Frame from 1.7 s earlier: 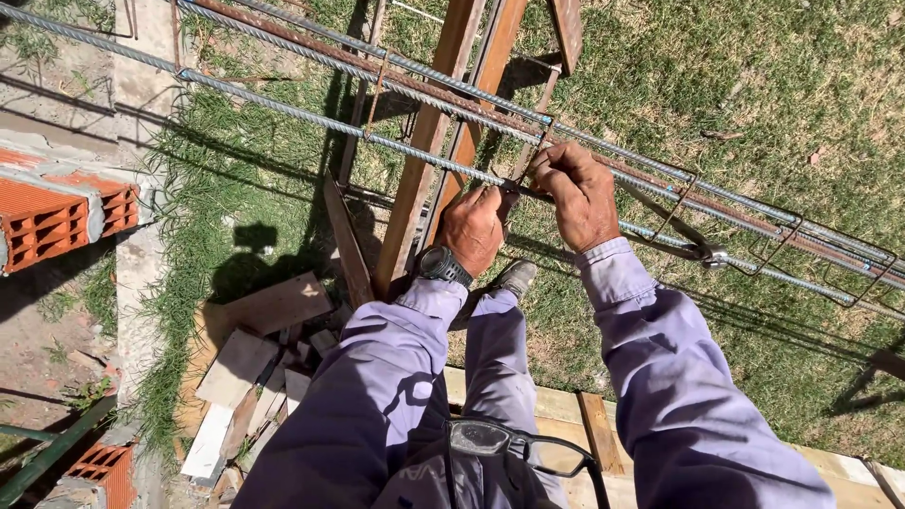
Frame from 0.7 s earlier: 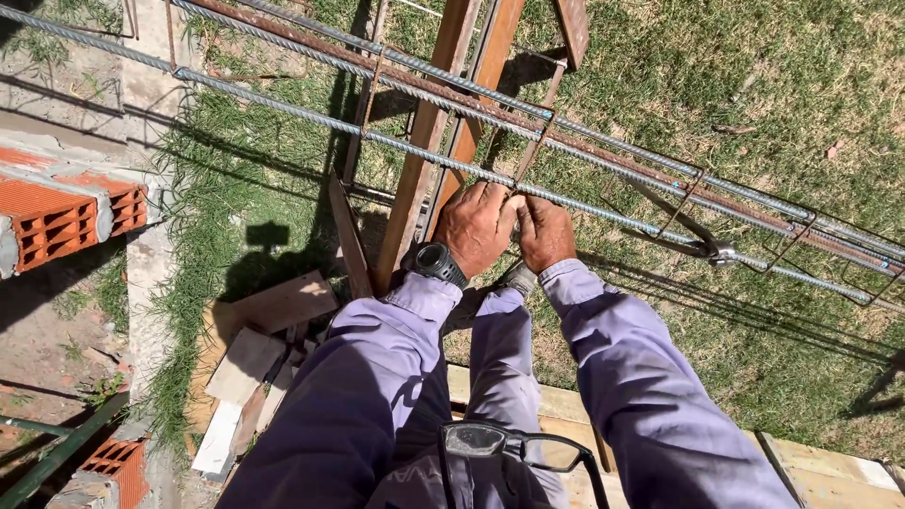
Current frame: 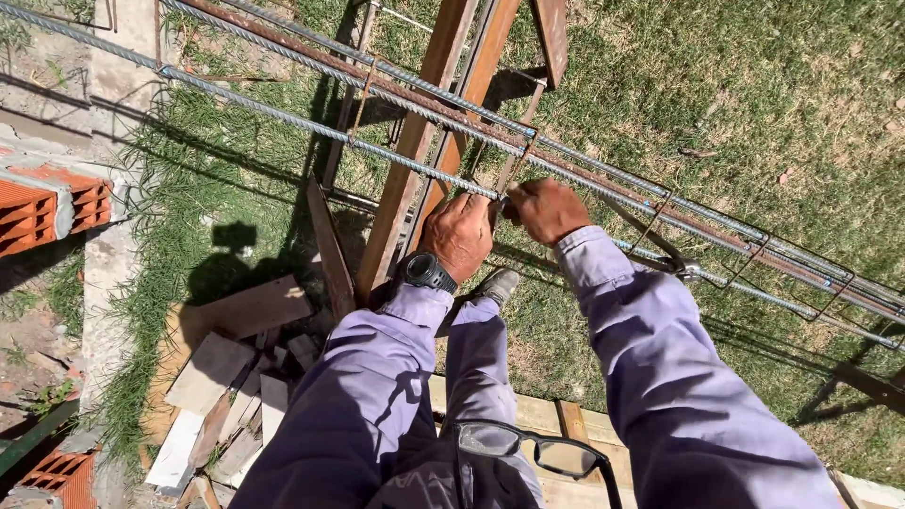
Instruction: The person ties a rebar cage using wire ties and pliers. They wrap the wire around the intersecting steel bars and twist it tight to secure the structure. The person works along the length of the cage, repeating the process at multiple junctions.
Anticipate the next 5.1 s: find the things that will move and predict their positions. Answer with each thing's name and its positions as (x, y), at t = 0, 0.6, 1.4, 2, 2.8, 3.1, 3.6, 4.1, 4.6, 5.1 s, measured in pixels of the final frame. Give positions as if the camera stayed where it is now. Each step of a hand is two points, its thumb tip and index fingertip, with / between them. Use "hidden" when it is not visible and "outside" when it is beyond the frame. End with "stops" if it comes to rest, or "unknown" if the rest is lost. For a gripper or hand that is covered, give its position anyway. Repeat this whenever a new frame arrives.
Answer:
bundle of wire ties: hidden hidden hidden hidden hidden hidden hidden hidden (492, 252) (515, 267)
single thin wire tie: (501, 201) (498, 198) (495, 198) (494, 199) (500, 197) (501, 201) (494, 203) (493, 203) (489, 216) (489, 203)
left hand: (486, 204)/(486, 199) (482, 217)/(481, 202) (481, 215)/(481, 204) (478, 219)/(480, 208) (490, 208)/(489, 205) (495, 207)/(490, 209) (484, 206)/(489, 202) (481, 219)/(486, 197) (487, 244)/(488, 236) (498, 235)/(484, 219)
right hand: (510, 198)/(515, 196) (496, 180)/(501, 197) (505, 185)/(504, 201) (510, 190)/(505, 197) (515, 192)/(514, 183) (516, 215)/(511, 203) (498, 205)/(504, 200) (492, 205)/(500, 196) stops

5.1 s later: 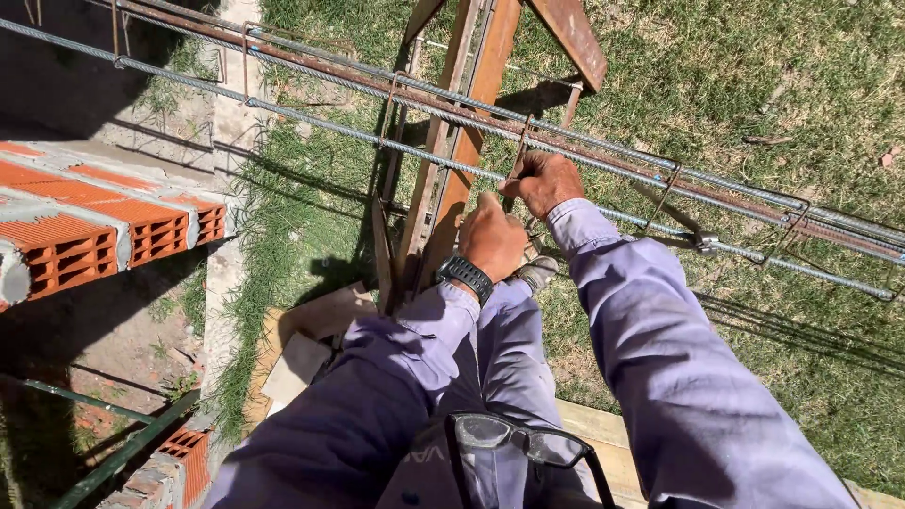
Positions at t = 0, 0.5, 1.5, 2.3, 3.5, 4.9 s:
long steel tying pliers: (670, 212) (670, 212) (670, 212) (688, 222) (523, 296) (506, 277)
bundle of wire ties: (529, 246) (510, 242) (483, 283) (465, 289) (443, 278) (469, 314)
left hand: (509, 217)/(499, 205) (495, 202)/(494, 219) (496, 213)/(487, 217) (487, 233)/(492, 235) (486, 238)/(499, 228) (543, 251)/(506, 251)
right hand: (501, 190)/(514, 180) (509, 178)/(510, 180) (511, 180)/(516, 185) (692, 249)/(717, 241) (527, 315)/(545, 301) (489, 305)/(503, 308)

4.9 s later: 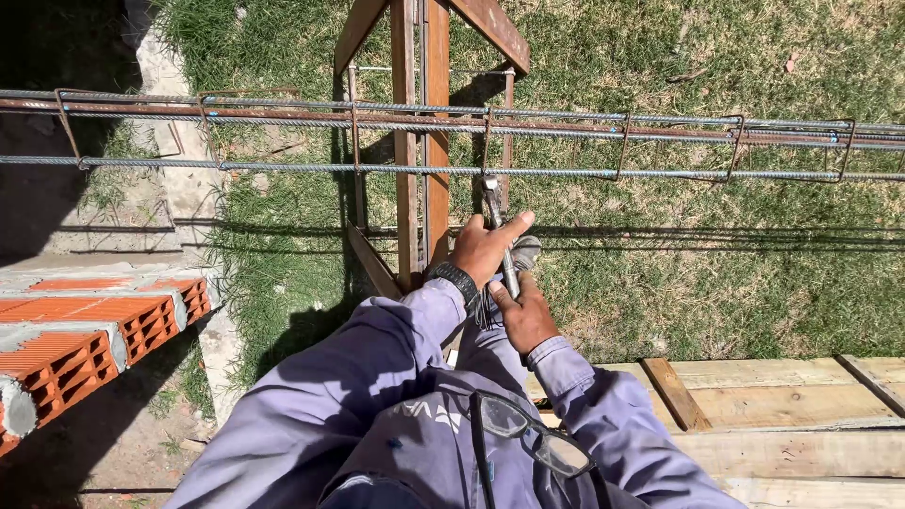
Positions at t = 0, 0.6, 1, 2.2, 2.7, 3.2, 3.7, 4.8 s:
long steel tying pliers: (505, 254) (504, 270) (497, 262) (488, 253) (502, 253) (528, 272) (624, 290) (805, 153)
bundle of wire ties: (484, 297) hidden hidden hidden hidden hidden (555, 291) (622, 307)
single thin wire tie: (488, 177) (485, 175) (483, 174) (480, 171) (483, 173) (494, 176) (513, 156) (513, 156)
left hand: (534, 217)/(498, 231) (518, 207)/(517, 232) (518, 218)/(492, 231) (524, 251)/(515, 260) (544, 255)/(523, 267) (546, 245)/(543, 265) (592, 262)/(584, 263) (654, 260)/(647, 258)
right hand: (497, 284)/(510, 285) (510, 325)/(506, 313) (481, 324)/(489, 328) (468, 330)/(483, 322) (494, 327)/(508, 326) (527, 339)/(551, 325) (616, 346)/(620, 341) (773, 220)/(774, 233)

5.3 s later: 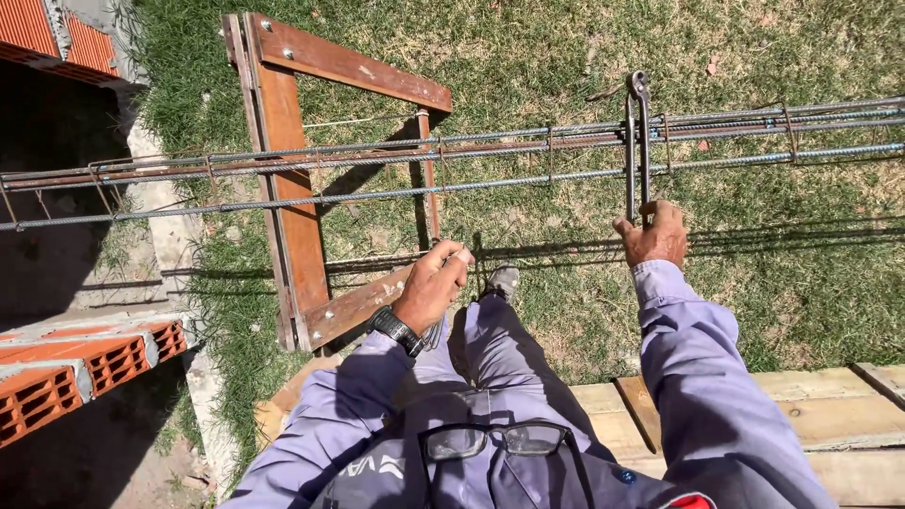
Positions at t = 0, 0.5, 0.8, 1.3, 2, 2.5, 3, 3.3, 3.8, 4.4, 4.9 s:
bundle of wire ties: (441, 308) (454, 303) (479, 295) (465, 309) (460, 308) (453, 344) (441, 288) (440, 271) (433, 269) hidden hidden
single thin wire tie: hidden hidden (510, 243) (514, 257) (548, 226) (555, 222) (463, 227) (446, 210) (439, 202) (437, 195) (439, 192)
left hand: (463, 254)/(471, 261) (482, 246)/(490, 252) (503, 254)/(509, 250) (504, 263)/(500, 256) (493, 254)/(507, 263) (495, 287)/(506, 299) (455, 266)/(469, 261) (434, 255)/(440, 250) (417, 251)/(426, 239) (420, 235)/(423, 216) (435, 219)/(440, 194)
right hand: (623, 219)/(642, 214) (597, 199)/(604, 197) (521, 215)/(519, 226) (535, 220)/(535, 234) (608, 163)/(609, 174) (602, 133)/(596, 151) (470, 181)/(475, 196) (445, 168)/(451, 153) (433, 168)/(441, 173) stops

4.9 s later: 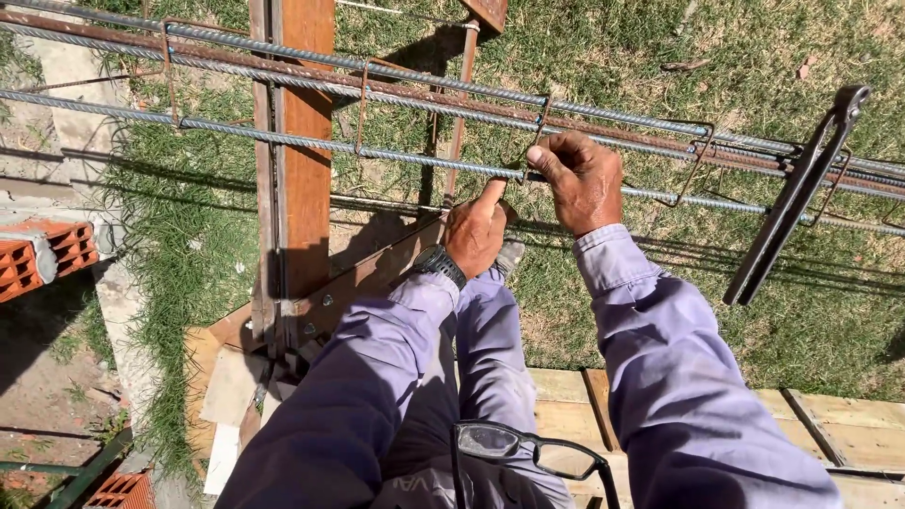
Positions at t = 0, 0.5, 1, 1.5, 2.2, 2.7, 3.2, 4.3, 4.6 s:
bundle of wire ties: hidden (493, 261) (492, 260) (488, 255) (485, 244) (488, 246) (489, 252) hidden hidden
left hand: (494, 206)/(508, 173) (517, 188)/(519, 169) (503, 183)/(506, 185) (518, 183)/(509, 186) (521, 184)/(500, 168) (525, 182)/(502, 182) (521, 184)/(501, 196) (484, 187)/(502, 191) (496, 199)/(501, 195)
right hand: (527, 148)/(534, 156) (529, 147)/(540, 149) (557, 146)/(544, 152) (513, 203)/(509, 207) (525, 175)/(516, 170) (523, 163)/(510, 141) (542, 190)/(552, 179) (541, 142)/(533, 143) (548, 141)/(546, 151)

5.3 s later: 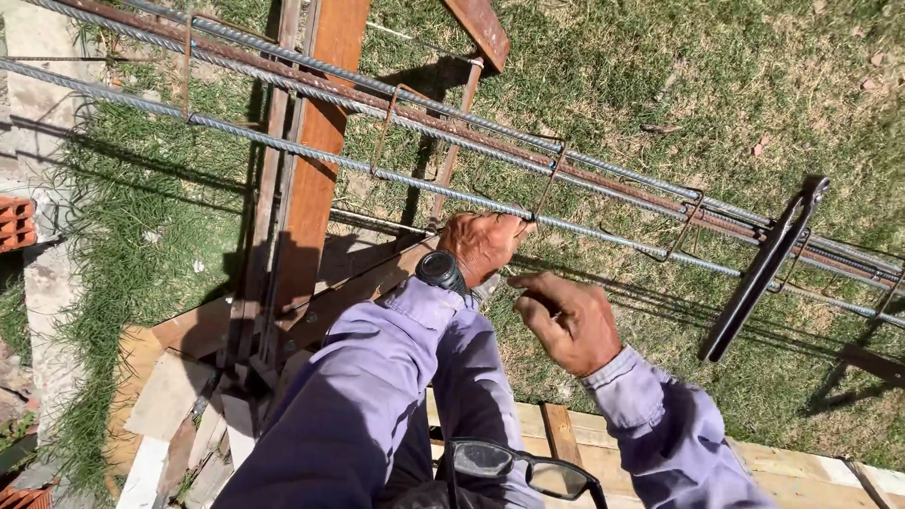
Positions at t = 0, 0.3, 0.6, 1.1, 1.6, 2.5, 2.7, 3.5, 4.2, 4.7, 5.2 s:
long steel tying pliers: (765, 267) (765, 267) (765, 267) (765, 267) (765, 267) (765, 267) (765, 267) (596, 379) (544, 330) (551, 329) (543, 321)
bundle of wire ties: hidden hidden hidden hidden hidden (529, 353) (503, 341) (494, 339) (483, 332) (481, 333) (496, 323)
single thin wire tie: (526, 229) (529, 197) (528, 202) (524, 203) (527, 198) (541, 215) (543, 209) (539, 212) (537, 210) stops
left hand: (527, 196)/(523, 200) (509, 214)/(507, 225) (518, 216)/(519, 220) (510, 236)/(506, 207) (538, 252)/(519, 196) (542, 239)/(534, 251) (540, 240)/(542, 219) (527, 238)/(539, 222) (525, 232)/(510, 215) stops
right hand: (517, 301)/(511, 288) (540, 184)/(537, 183) (525, 201)/(532, 198) (531, 197)/(537, 194) (531, 194)/(532, 192) (550, 194)/(542, 202) (684, 234)/(722, 216) (580, 417)/(565, 404) (560, 382)/(552, 357) (541, 376)/(530, 353) (501, 381)/(510, 387)

